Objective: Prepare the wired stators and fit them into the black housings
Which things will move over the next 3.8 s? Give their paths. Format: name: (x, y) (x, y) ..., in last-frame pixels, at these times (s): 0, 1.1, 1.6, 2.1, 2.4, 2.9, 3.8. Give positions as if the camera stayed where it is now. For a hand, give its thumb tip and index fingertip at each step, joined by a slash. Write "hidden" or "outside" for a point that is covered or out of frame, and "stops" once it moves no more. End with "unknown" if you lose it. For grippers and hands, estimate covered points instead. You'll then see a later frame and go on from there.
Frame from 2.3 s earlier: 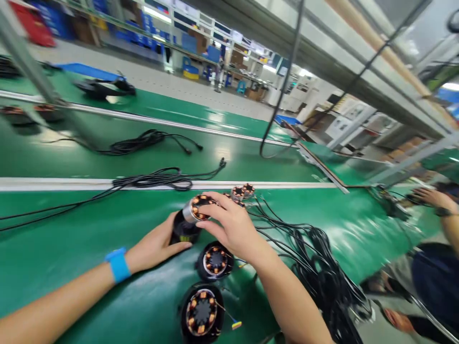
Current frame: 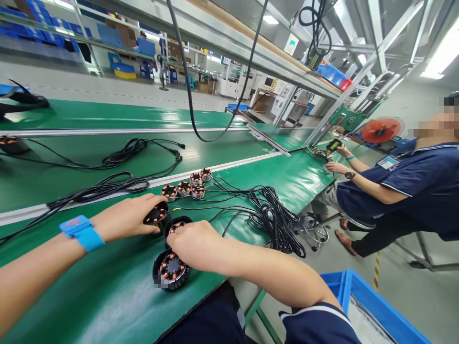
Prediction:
copper-wound stator: (156, 214) (255, 150) (257, 153) (258, 156) (259, 157) (261, 158) (263, 159)
black motor housing: (156, 219) (253, 153) (256, 164) (257, 160) (258, 161) (259, 161) (262, 163)
black housing with stator: (177, 229) (247, 165) (250, 171) stops
black housing with stator: (171, 269) (241, 175) (237, 178) stops
bundle of black power cords: (276, 220) (276, 220) (276, 220) (274, 217) (316, 215) (295, 228) (277, 234)
left hand: (158, 227)/(168, 205) (255, 153)/(259, 147) (264, 161)/(262, 157) (263, 168)/(259, 160) stops
right hand: (177, 245)/(175, 242) (252, 162)/(249, 161) (276, 207)/(284, 193) (287, 244)/(287, 225) (317, 230)/(311, 228) (298, 234)/(295, 234) (278, 241)/(282, 232)

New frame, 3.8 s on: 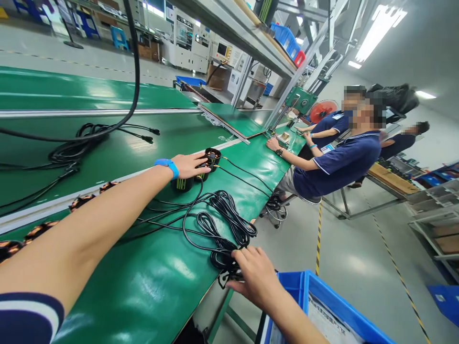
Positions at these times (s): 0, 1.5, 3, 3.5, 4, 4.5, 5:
black motor housing: (212, 160) (238, 151) (238, 151) hidden hidden hidden hidden
bundle of black power cords: (231, 258) (268, 179) hidden hidden hidden hidden hidden
cluster of wired stators: (42, 230) (42, 230) (191, 168) (186, 167) (188, 173) stops
coiled black power cords: (111, 132) (111, 132) (111, 132) (111, 132) (18, 192) (66, 194) (56, 204)
right hand: (232, 268)/(237, 257) (263, 178)/(266, 177) (176, 176)/(175, 160) (151, 183)/(151, 173) (68, 168)/(43, 169) (102, 179)/(86, 174) (100, 183)/(93, 172)

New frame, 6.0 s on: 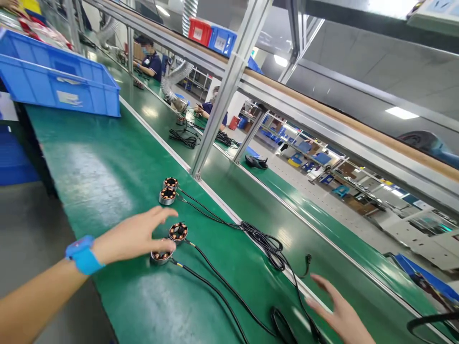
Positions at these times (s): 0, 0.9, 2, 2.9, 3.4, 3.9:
copper-wound stator: (178, 232) (178, 232) (178, 232) (254, 309) (249, 323) (249, 323)
copper-wound stator: (168, 196) (204, 219) (275, 311) (271, 304) (274, 306) (285, 297)
copper-wound stator: (171, 184) (209, 207) (273, 281) stops
coiled black power cords: (287, 328) outside outside outside stops
coiled black power cords: (267, 245) (289, 326) outside outside stops
left hand: (174, 238)/(176, 211) (212, 190)/(218, 195) (287, 278)/(290, 272) (260, 301)/(259, 298) (253, 268)/(244, 262) (263, 269)/(255, 269)
right hand: (307, 297)/(305, 277) outside/(303, 331) outside (288, 330)/(284, 326) (281, 335)/(280, 320) (292, 313)/(293, 305)

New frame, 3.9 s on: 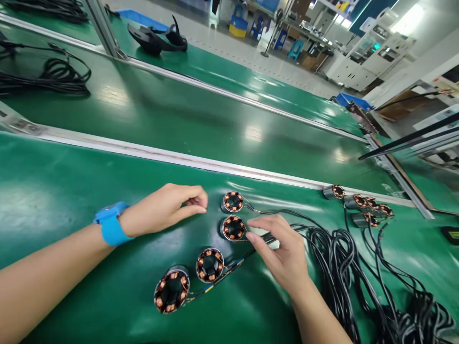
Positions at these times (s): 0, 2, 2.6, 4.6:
left hand: (205, 208)/(199, 211) (217, 230)/(225, 242) (216, 233)/(224, 243) unknown
right hand: (248, 231)/(248, 224) (231, 215)/(224, 216) (231, 214)/(225, 215) (229, 281)/(230, 268)

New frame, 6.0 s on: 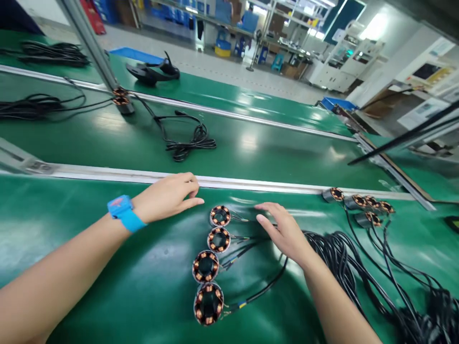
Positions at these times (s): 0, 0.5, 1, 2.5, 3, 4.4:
pair of copper-wound stators: (123, 101) (123, 101) (93, 94) (238, 175) (235, 188) (234, 189)
coiled black power cords: (190, 143) (184, 148) (192, 94) outside (374, 283) (343, 254)
left hand: (203, 205)/(193, 202) (199, 216)/(193, 210) (201, 217)/(195, 210) (232, 189)/(235, 173) (240, 209)/(232, 188) (236, 190)/(239, 188)
right hand: (256, 216)/(253, 207) (202, 149)/(195, 142) (204, 110)/(208, 113) outside (345, 254)/(341, 240) (254, 192)/(252, 188)

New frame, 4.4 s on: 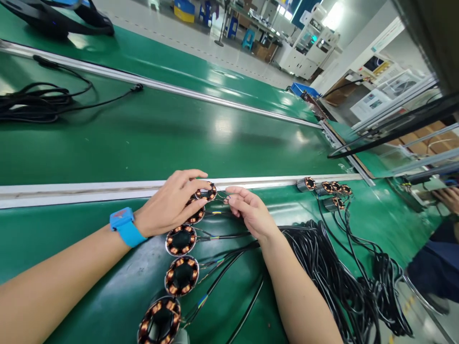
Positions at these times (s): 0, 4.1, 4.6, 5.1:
pair of copper-wound stators: hidden (37, 135) (111, 136) (225, 152)
coiled black power cords: (36, 103) (251, 182) (355, 251) outside
left hand: (205, 199)/(210, 193) (17, 163)/(33, 110) (97, 167)/(121, 133) (218, 178)/(229, 148)
right hand: (228, 199)/(227, 190) (298, 206)/(291, 193) unknown

